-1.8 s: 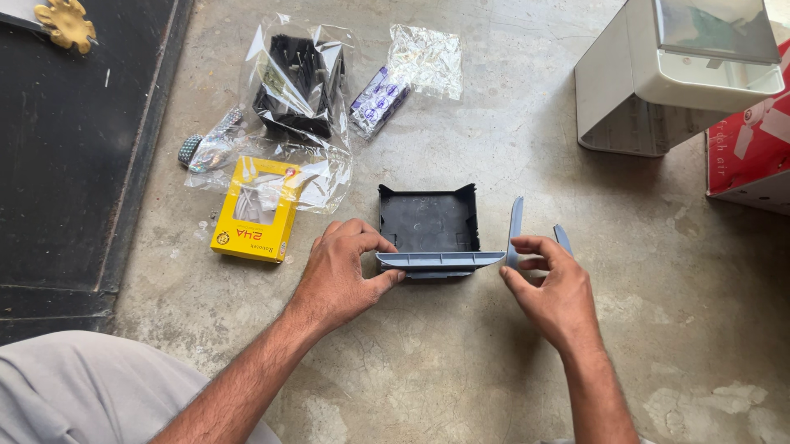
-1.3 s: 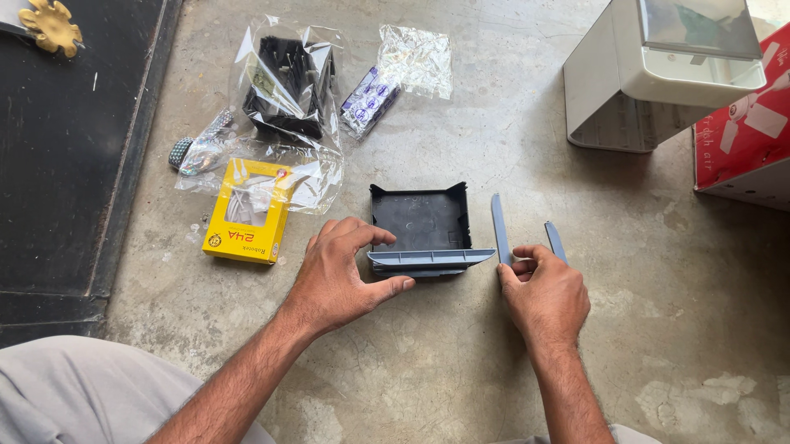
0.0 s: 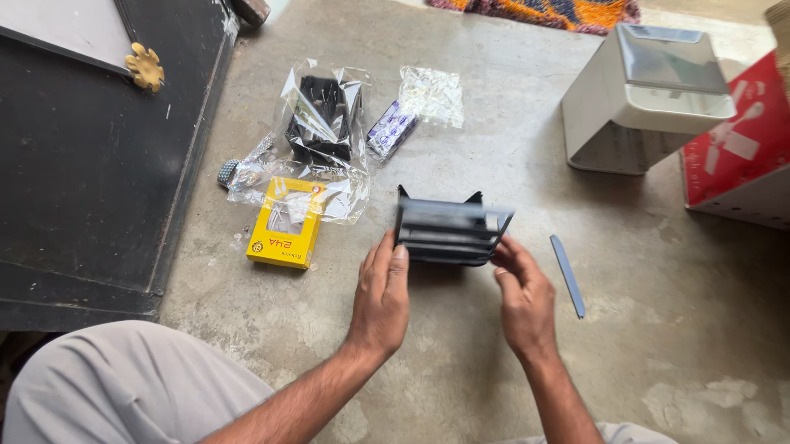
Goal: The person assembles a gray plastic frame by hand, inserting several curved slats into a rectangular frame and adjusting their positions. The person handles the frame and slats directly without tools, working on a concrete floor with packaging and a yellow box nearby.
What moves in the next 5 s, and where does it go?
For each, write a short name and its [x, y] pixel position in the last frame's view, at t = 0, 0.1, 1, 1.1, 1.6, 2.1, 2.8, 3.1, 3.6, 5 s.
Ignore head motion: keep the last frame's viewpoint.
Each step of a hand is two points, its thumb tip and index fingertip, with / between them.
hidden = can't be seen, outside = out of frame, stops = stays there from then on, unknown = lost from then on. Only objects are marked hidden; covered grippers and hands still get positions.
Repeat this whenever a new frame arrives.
gray slatted frame with black housing: [449, 231] [452, 219] [449, 209] [449, 209] [447, 210] [452, 208] [452, 213] [448, 215] [445, 221] [437, 223]
left hand: [400, 252]/[388, 235] [399, 251]/[391, 227] [383, 235]/[392, 214] [385, 233]/[393, 213] [381, 232]/[391, 215] [389, 241]/[387, 206] [380, 227]/[392, 210] [382, 225]/[390, 212] [384, 224]/[392, 220] [371, 215]/[385, 214]

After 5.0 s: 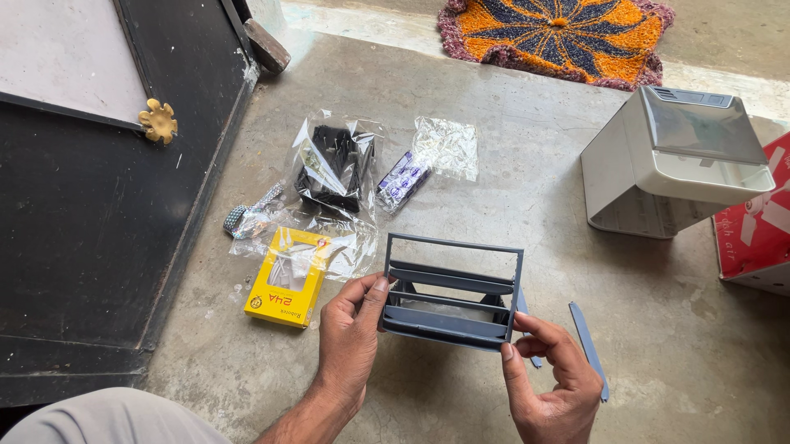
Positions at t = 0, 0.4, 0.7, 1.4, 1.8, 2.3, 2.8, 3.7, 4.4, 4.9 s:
gray slatted frame with black housing: [449, 294] [449, 294] [453, 294] [452, 296] [451, 298] [459, 318] [459, 362] [422, 365] [440, 378] [425, 391]
left hand: [381, 283]/[396, 281] [382, 284]/[397, 282] [384, 286]/[397, 283] [382, 287]/[397, 285] [384, 287]/[396, 282] [394, 309]/[409, 322] [382, 289]/[365, 265] [454, 384]/[439, 350] [425, 328]/[416, 299] [438, 323]/[442, 286]
right hand: [510, 349]/[517, 321] [508, 347]/[518, 320] [513, 346]/[519, 318] [514, 349]/[520, 321] [509, 343]/[516, 316] [533, 320]/[519, 307] [521, 330]/[510, 321] [465, 356]/[453, 318] [491, 347]/[480, 323] [485, 351]/[478, 327]

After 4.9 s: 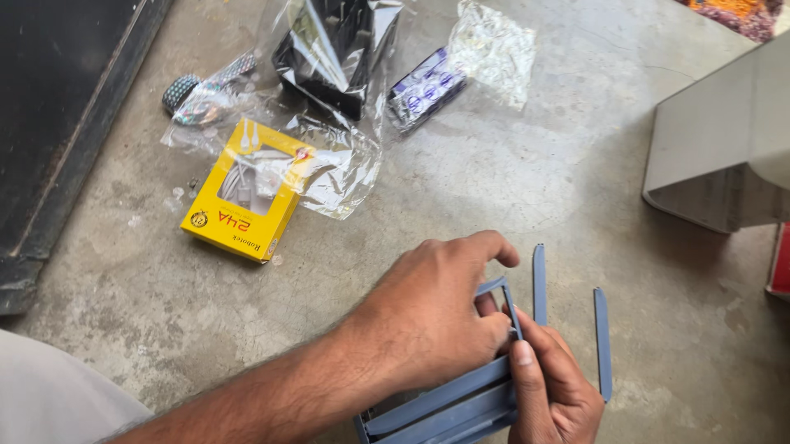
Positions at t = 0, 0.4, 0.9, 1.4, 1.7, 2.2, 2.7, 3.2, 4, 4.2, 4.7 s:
gray slatted frame with black housing: [444, 385] [442, 392] [439, 391] [437, 394] [439, 399] [437, 392] [433, 385] stops
left hand: [499, 322]/[505, 263] [483, 322]/[501, 267] [477, 311]/[494, 269] [478, 306]/[498, 268] [483, 336]/[492, 280] [476, 316]/[501, 263] [482, 322]/[496, 261] [471, 317]/[493, 270] stops

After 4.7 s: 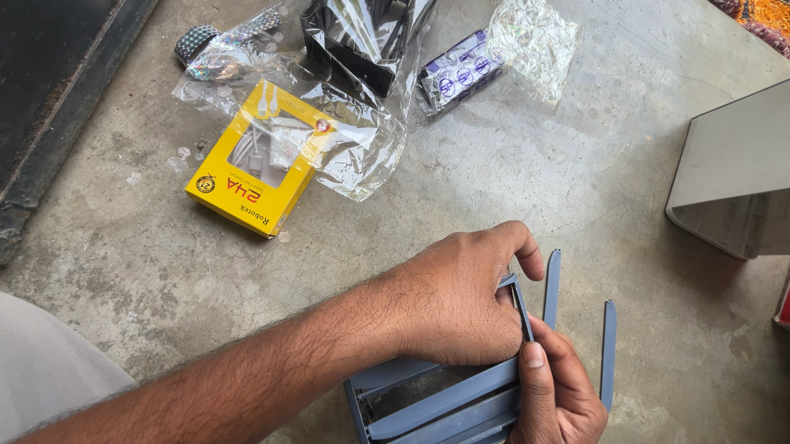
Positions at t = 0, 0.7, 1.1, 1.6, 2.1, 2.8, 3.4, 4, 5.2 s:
left hand: [505, 319]/[525, 274] [506, 356]/[532, 263] [503, 356]/[528, 251] [517, 364]/[519, 261] [519, 369]/[518, 268] [504, 351]/[518, 271] [495, 351]/[517, 277] [502, 345]/[521, 273] [499, 338]/[523, 266]
right hand: [533, 346]/[529, 324] [529, 345]/[528, 324] [530, 344]/[530, 322] [537, 349]/[540, 322] [532, 350]/[554, 313] [528, 347]/[541, 318] [529, 346]/[535, 325] [528, 343]/[535, 323] [525, 345]/[528, 324]

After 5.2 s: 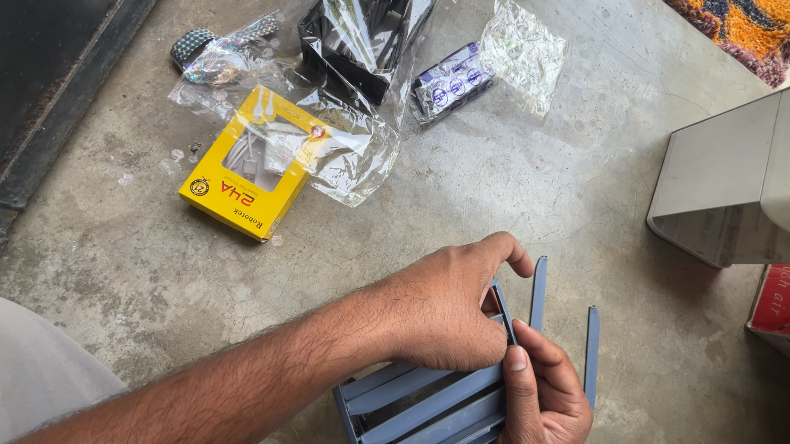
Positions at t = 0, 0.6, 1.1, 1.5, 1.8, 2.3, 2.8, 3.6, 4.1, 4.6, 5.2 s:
left hand: [492, 345]/[516, 273] [504, 348]/[516, 272] [502, 356]/[515, 280] [497, 351]/[515, 282] [494, 351]/[511, 283] [497, 347]/[515, 277] [495, 351]/[512, 277] [492, 363]/[504, 281] [483, 351]/[505, 281] [488, 354]/[506, 282] [373, 412]/[372, 316]
right hand: [515, 350]/[519, 329] [516, 350]/[522, 329] [518, 354]/[518, 333] [512, 354]/[517, 332] [507, 351]/[511, 331] [503, 353]/[508, 329] [492, 363]/[508, 322] [468, 371]/[490, 309] [468, 368]/[490, 308] [465, 366]/[488, 308] [463, 361]/[492, 312]

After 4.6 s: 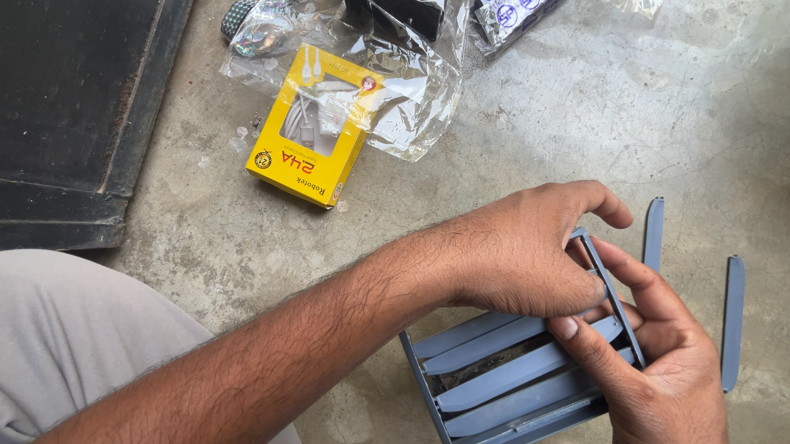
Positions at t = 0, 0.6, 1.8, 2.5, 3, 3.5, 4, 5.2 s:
left hand: [583, 306]/[616, 218] [443, 363]/[444, 265] [425, 360]/[406, 268] [430, 361]/[403, 266] [434, 360]/[390, 267] [431, 356]/[378, 265] [432, 355]/[381, 266] [434, 362]/[384, 271]
right hand: [564, 322]/[597, 255] [562, 316]/[603, 260] [564, 324]/[598, 264] [566, 340]/[610, 264] [578, 339]/[620, 272] stops

